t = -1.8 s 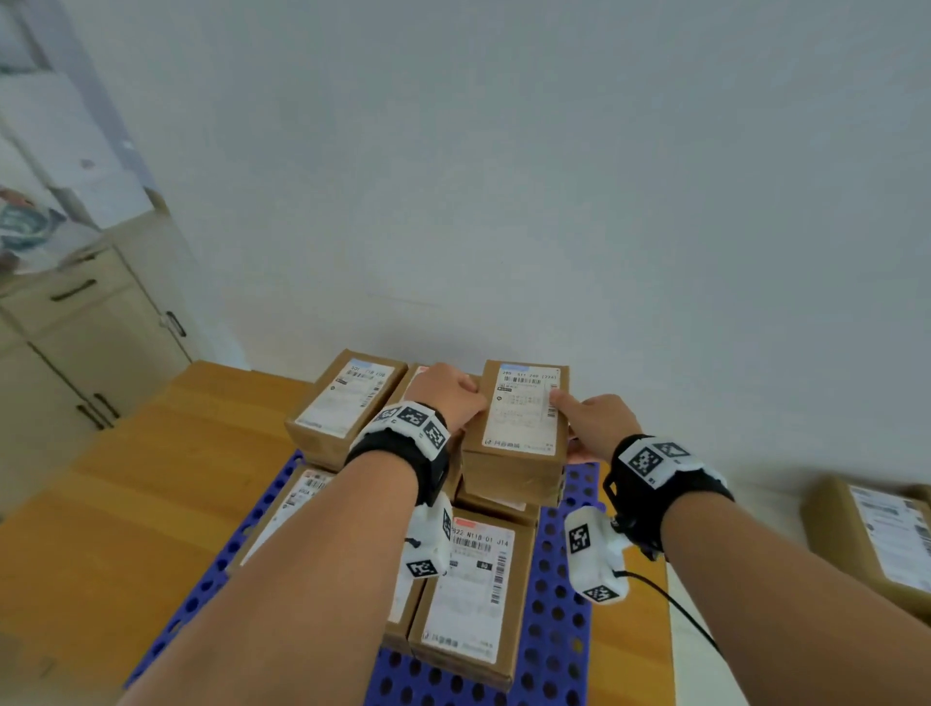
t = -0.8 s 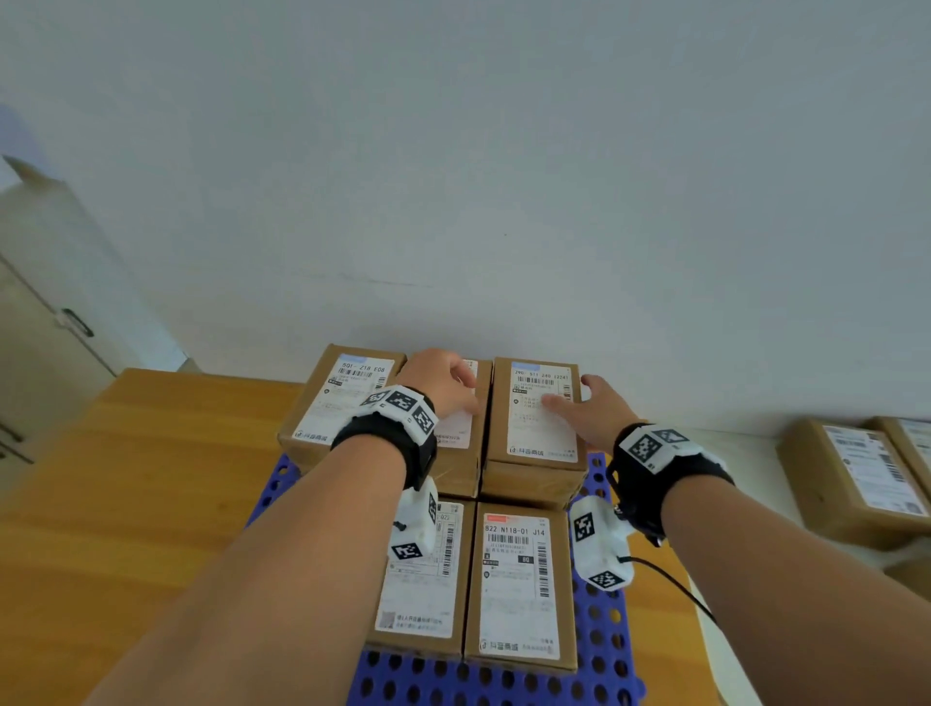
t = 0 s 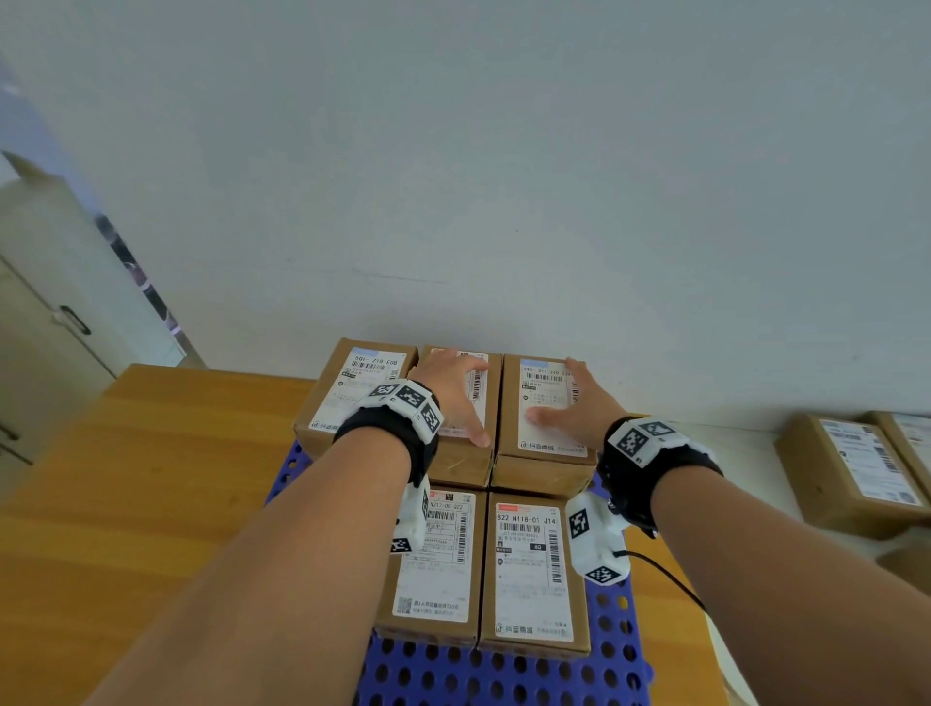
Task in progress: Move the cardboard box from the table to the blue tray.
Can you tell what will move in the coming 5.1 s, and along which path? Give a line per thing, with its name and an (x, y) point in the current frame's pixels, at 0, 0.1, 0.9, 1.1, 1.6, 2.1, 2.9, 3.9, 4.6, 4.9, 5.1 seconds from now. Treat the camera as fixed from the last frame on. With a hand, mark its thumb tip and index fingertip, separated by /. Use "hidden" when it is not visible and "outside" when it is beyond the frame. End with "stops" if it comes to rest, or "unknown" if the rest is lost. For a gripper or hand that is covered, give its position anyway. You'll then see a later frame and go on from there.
cardboard box with white label: (854, 473) (854, 473) (854, 473) (854, 473) (854, 473) (854, 473) (859, 472) (915, 480) (885, 527) (787, 593) (662, 647)
left hand: (485, 443)/(483, 362) (486, 440)/(485, 364) (646, 403)/(652, 363) (758, 431)/(757, 387) outside/(915, 436) (865, 469)/(834, 437) (849, 473)/(821, 466) (910, 426)/(804, 429) (854, 449)/(813, 468) (750, 493)/(715, 509) (623, 532)/(609, 544)
right hand: (524, 411)/(565, 359) (529, 402)/(565, 360) (738, 424)/(742, 394) (858, 451)/(849, 419) outside outside/(927, 451) (894, 478)/(881, 444) outside outside/(902, 468) (839, 491)/(801, 515) (725, 523)/(691, 556)

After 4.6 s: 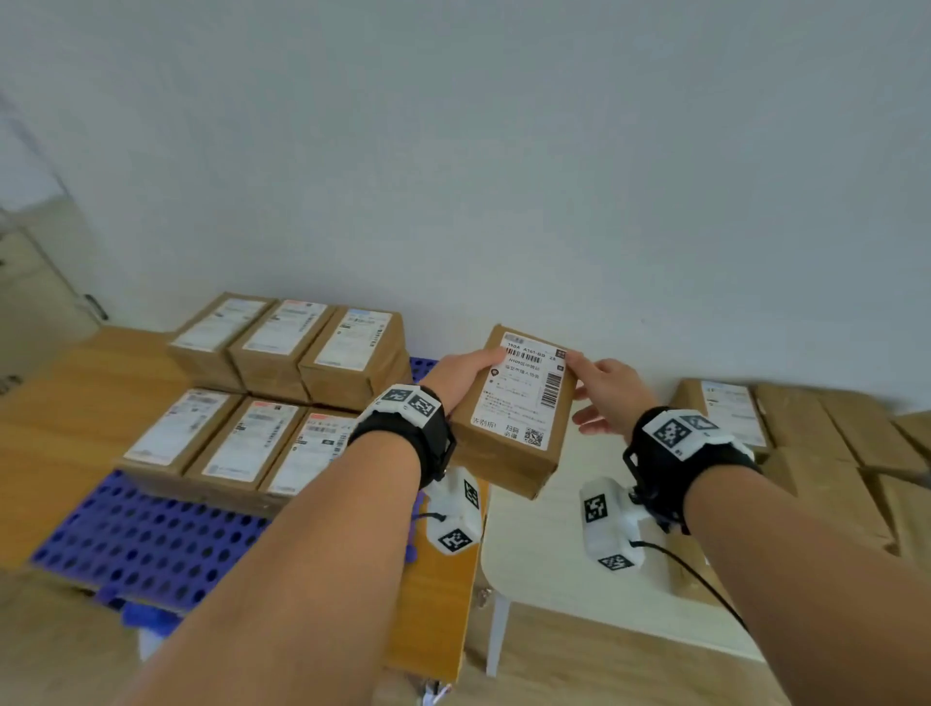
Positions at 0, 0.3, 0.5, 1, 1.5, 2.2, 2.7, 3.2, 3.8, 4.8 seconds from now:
cardboard box with white label: (516, 406) (395, 422) (292, 438) (137, 417) (144, 406) (158, 408) (153, 405) (152, 395) stops
left hand: (506, 351)/(506, 376) (383, 361)/(395, 388) (277, 373)/(301, 399) (118, 362)/(155, 392) (147, 360)/(154, 387) (157, 368)/(184, 387) (160, 368)/(171, 388) (142, 323)/(161, 320) (305, 406)/(316, 398) (692, 523)/(683, 498)
right hand: (564, 351)/(572, 378) (441, 360)/(455, 395) (339, 368)/(361, 413) (174, 371)/(207, 418) (176, 360)/(202, 404) (202, 361)/(214, 408) (202, 358)/(212, 396) (234, 351)/(238, 361) (371, 429)/(394, 424) (790, 582)/(789, 571)

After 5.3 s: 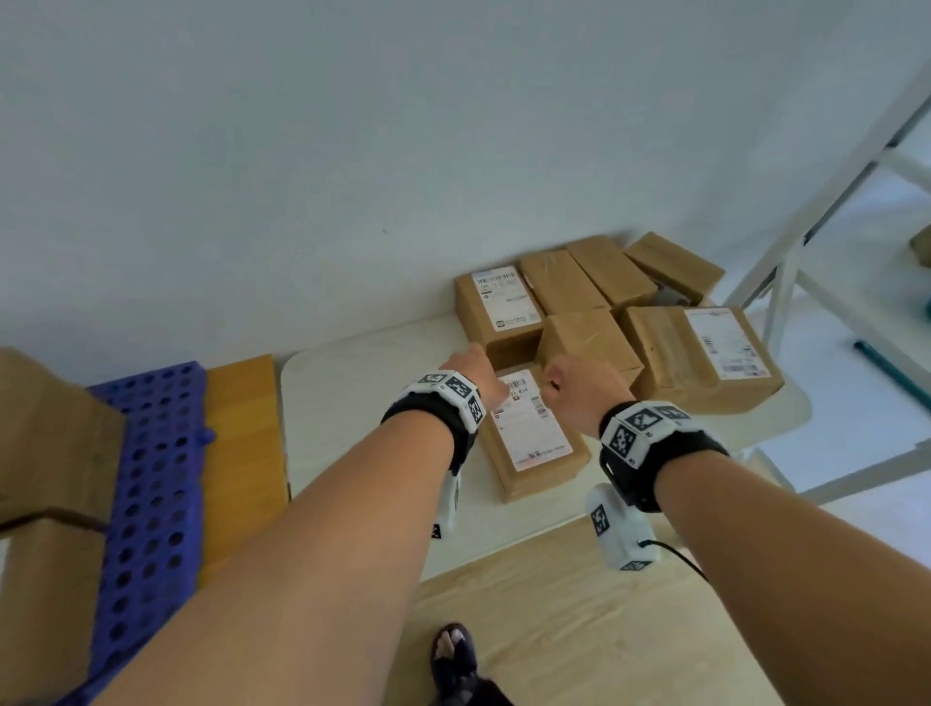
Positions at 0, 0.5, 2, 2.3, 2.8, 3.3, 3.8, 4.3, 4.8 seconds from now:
cardboard box with white label: (531, 429) (528, 431) (224, 474) outside outside outside outside outside outside
left hand: (505, 389)/(480, 361) (508, 411)/(475, 393) (150, 456)/(153, 432) outside outside outside outside outside outside
right hand: (545, 385)/(546, 384) (541, 416)/(535, 384) (245, 410)/(272, 411) outside outside outside outside outside outside

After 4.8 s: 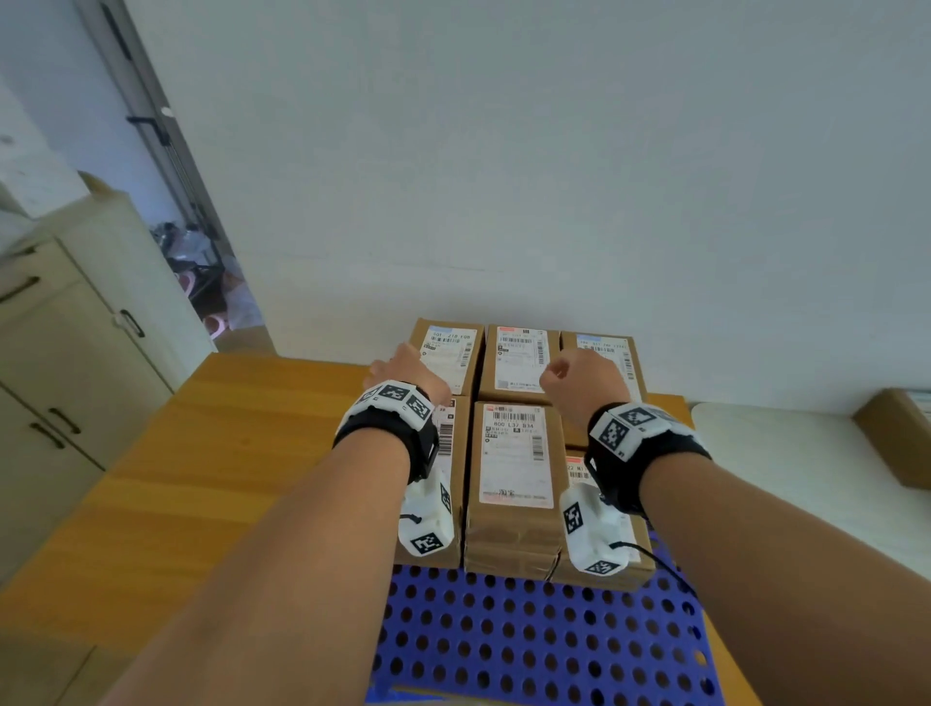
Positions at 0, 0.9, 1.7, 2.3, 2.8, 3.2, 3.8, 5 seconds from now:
left hand: (447, 405)/(419, 364) (461, 400)/(419, 353) (465, 401)/(422, 349) (463, 379)/(444, 342) (589, 419)/(581, 381) (804, 467)/(791, 426) outside outside
right hand: (549, 374)/(545, 377) (501, 384)/(499, 357) (498, 376)/(504, 343) (526, 354)/(539, 335) (645, 420)/(658, 391) (929, 492)/(927, 455) outside outside

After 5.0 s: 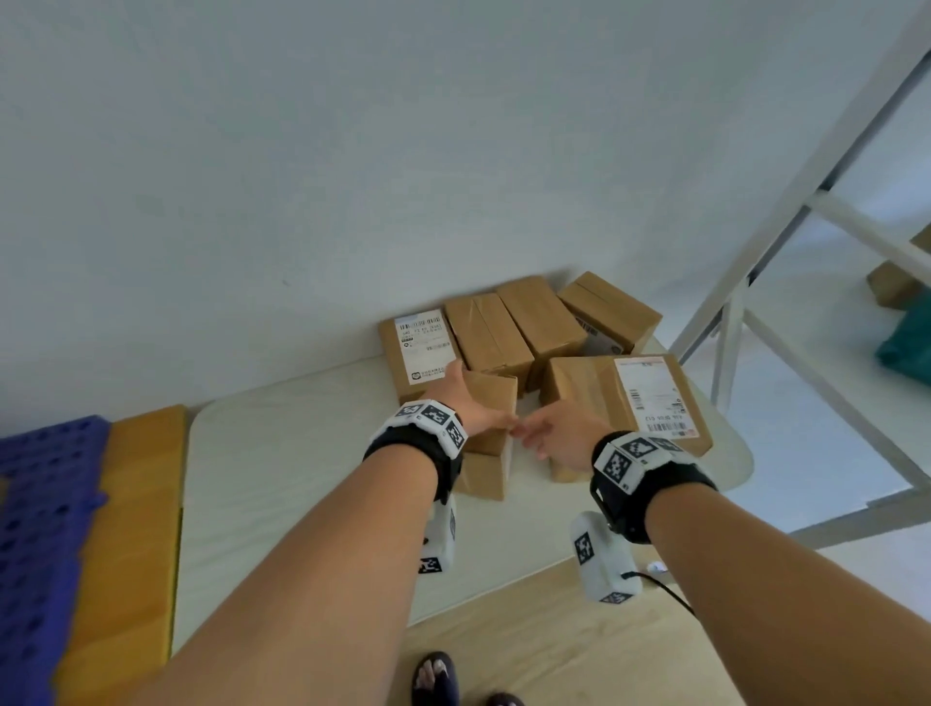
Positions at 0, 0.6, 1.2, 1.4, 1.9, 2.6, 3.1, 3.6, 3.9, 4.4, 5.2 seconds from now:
cardboard box with white label: (484, 431) (436, 439) (177, 594) outside outside outside outside outside outside outside outside
left hand: (518, 422)/(460, 371) (411, 422)/(366, 365) (33, 577)/(77, 538) outside outside outside outside outside outside outside outside
right hand: (532, 436)/(508, 444) (488, 426)/(489, 406) (138, 553)/(182, 561) outside outside outside outside outside outside outside (18, 634)/(89, 562)

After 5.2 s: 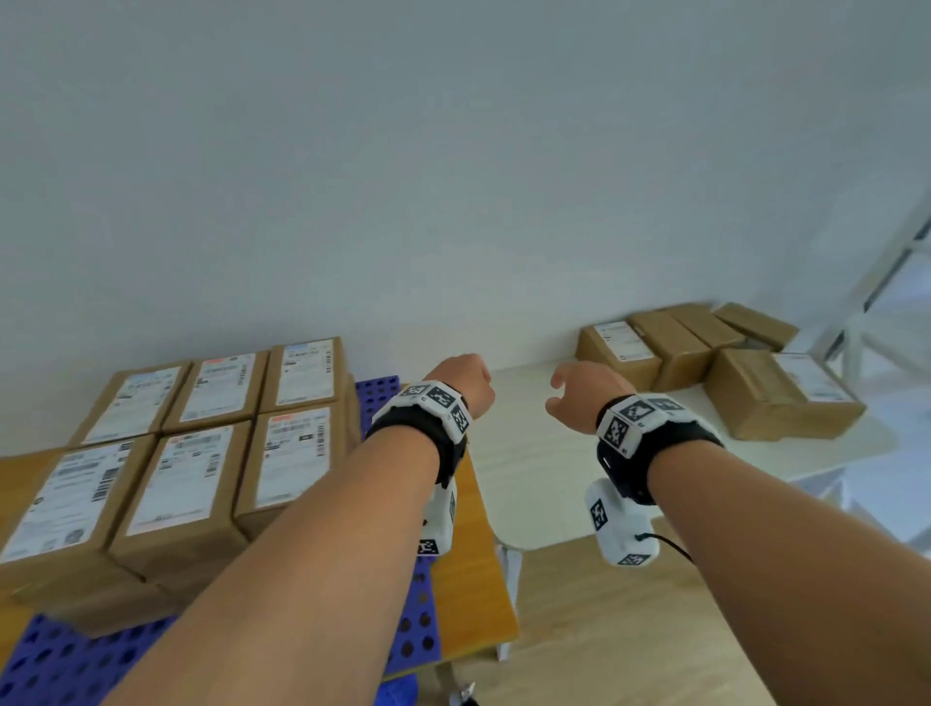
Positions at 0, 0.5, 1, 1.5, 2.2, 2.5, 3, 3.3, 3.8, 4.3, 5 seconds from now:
cardboard box with white label: (618, 351) (618, 351) (618, 351) (616, 357) (610, 369) (607, 374) (590, 352) (550, 330) (418, 320) (198, 360) (111, 347)
left hand: (477, 385)/(487, 379) (625, 359)/(623, 356) (624, 320)/(619, 324) (609, 337)/(600, 339) (608, 348)/(602, 359) (602, 347)/(592, 364) (591, 321)/(562, 349) (560, 294)/(512, 330) (409, 289)/(382, 325) (116, 345)/(149, 375) (57, 337)/(69, 351)
right hand: (551, 393)/(554, 379) (696, 376)/(692, 371) (668, 341)/(673, 346) (637, 341)/(635, 336) (629, 356)/(633, 356) (628, 358)/(633, 359) (621, 327)/(623, 330) (583, 301)/(585, 305) (447, 289)/(456, 294) (205, 324)/(240, 330) (116, 318)/(137, 326)

